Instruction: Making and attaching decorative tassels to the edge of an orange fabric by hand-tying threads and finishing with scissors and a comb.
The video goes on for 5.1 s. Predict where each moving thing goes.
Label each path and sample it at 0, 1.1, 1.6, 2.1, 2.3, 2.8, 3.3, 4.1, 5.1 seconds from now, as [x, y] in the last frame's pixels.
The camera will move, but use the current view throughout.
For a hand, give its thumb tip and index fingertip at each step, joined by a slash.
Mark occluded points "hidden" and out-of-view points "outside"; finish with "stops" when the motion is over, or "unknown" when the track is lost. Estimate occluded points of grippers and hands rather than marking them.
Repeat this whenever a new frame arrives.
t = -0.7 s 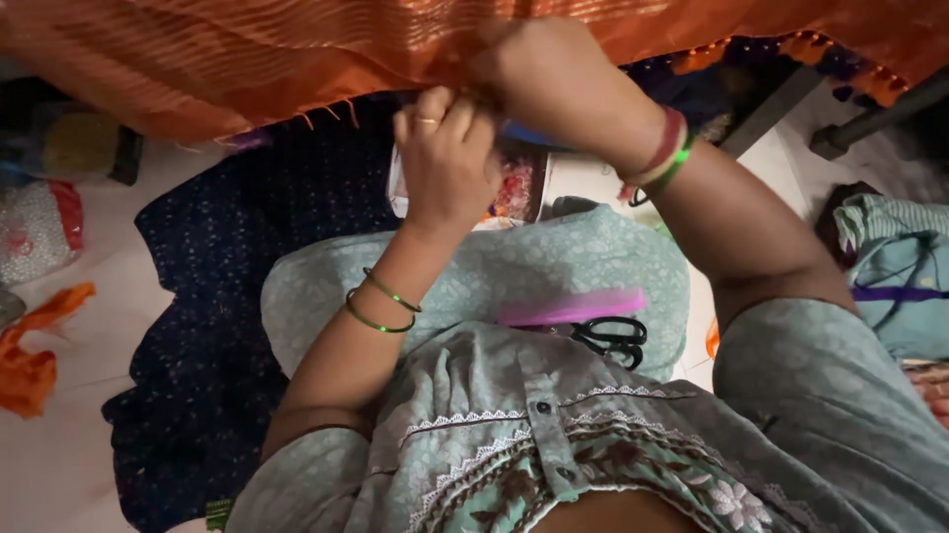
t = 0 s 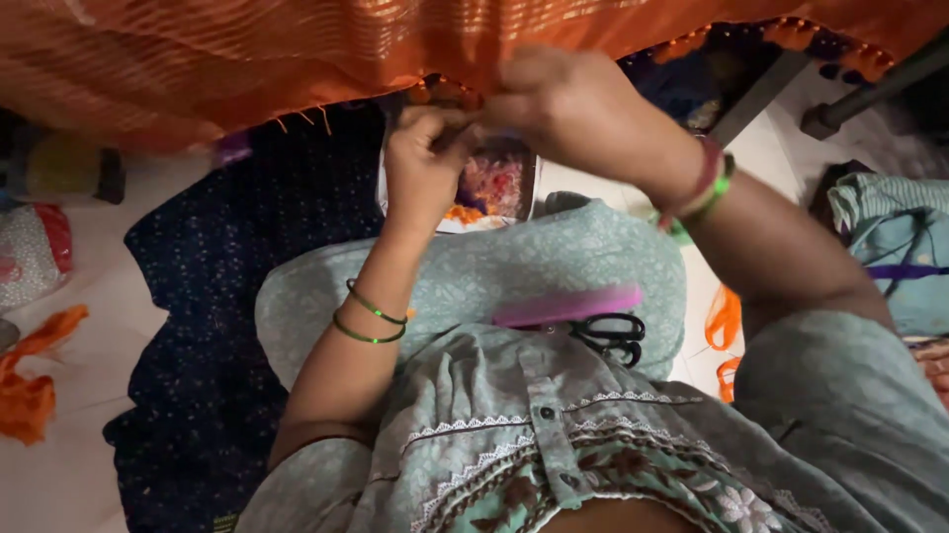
purple thread tassel: [469, 181] [493, 127] [492, 116] [497, 110] [491, 159] [494, 159] [497, 158] [494, 142] [479, 146]
left hand: [475, 131]/[469, 118] [496, 135]/[481, 131] [502, 129]/[491, 128] [496, 130]/[488, 124] [503, 133]/[497, 129] [499, 128]/[493, 121] [489, 115]/[479, 112] [508, 150]/[499, 138] [468, 117]/[462, 122]
right hand: [515, 128]/[496, 125] [508, 108]/[504, 114] [508, 106]/[507, 112] [505, 105]/[506, 107] [506, 108]/[523, 108] [514, 120]/[508, 96] [505, 122]/[493, 104] [518, 103]/[525, 98] [531, 127]/[505, 121]

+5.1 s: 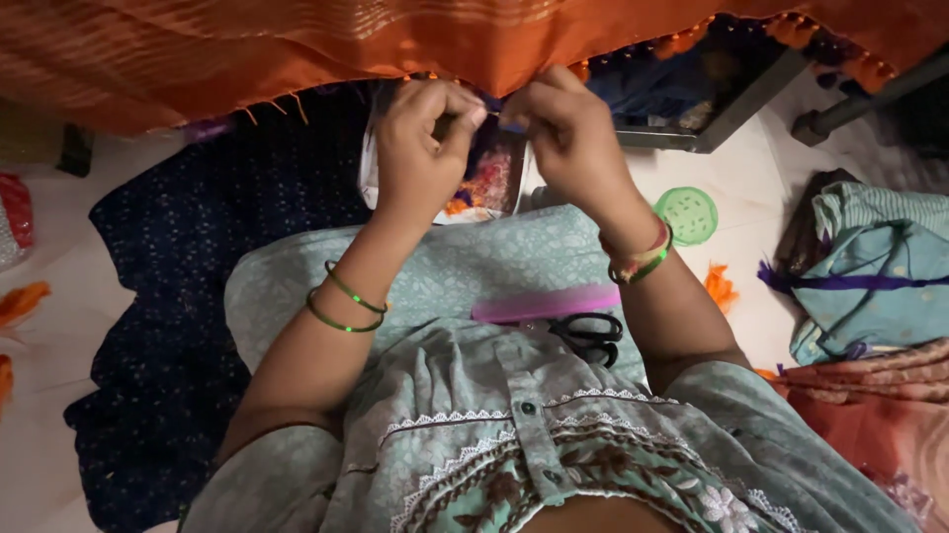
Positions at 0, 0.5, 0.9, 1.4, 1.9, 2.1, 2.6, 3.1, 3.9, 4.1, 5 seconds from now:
purple thread tassel: [483, 141] [511, 154] [515, 162] [497, 165] [486, 156] [492, 163] [492, 145] [507, 166] [482, 137] [495, 133] [493, 139]
thin gold tying thread: [495, 114] [514, 108] hidden hidden hidden hidden [527, 105] [482, 93] [494, 62] [485, 65] hidden
left hand: [475, 110]/[468, 115] [502, 119]/[493, 118] [510, 125]/[504, 118] [487, 106]/[484, 107] [504, 111]/[496, 109] [508, 115]/[497, 108] [494, 109]/[480, 108] [437, 77]/[430, 86] [480, 51]/[462, 59] [466, 71]/[458, 74] [484, 93]/[488, 91]
right hand: [539, 125]/[512, 117] [528, 126]/[529, 113] [535, 119]/[528, 98] [509, 119]/[496, 95] [529, 111]/[525, 92] [521, 118]/[523, 103] [553, 100]/[563, 96] [542, 96]/[555, 99] [520, 68]/[525, 65] [510, 89]/[515, 87] [505, 130]/[503, 119]

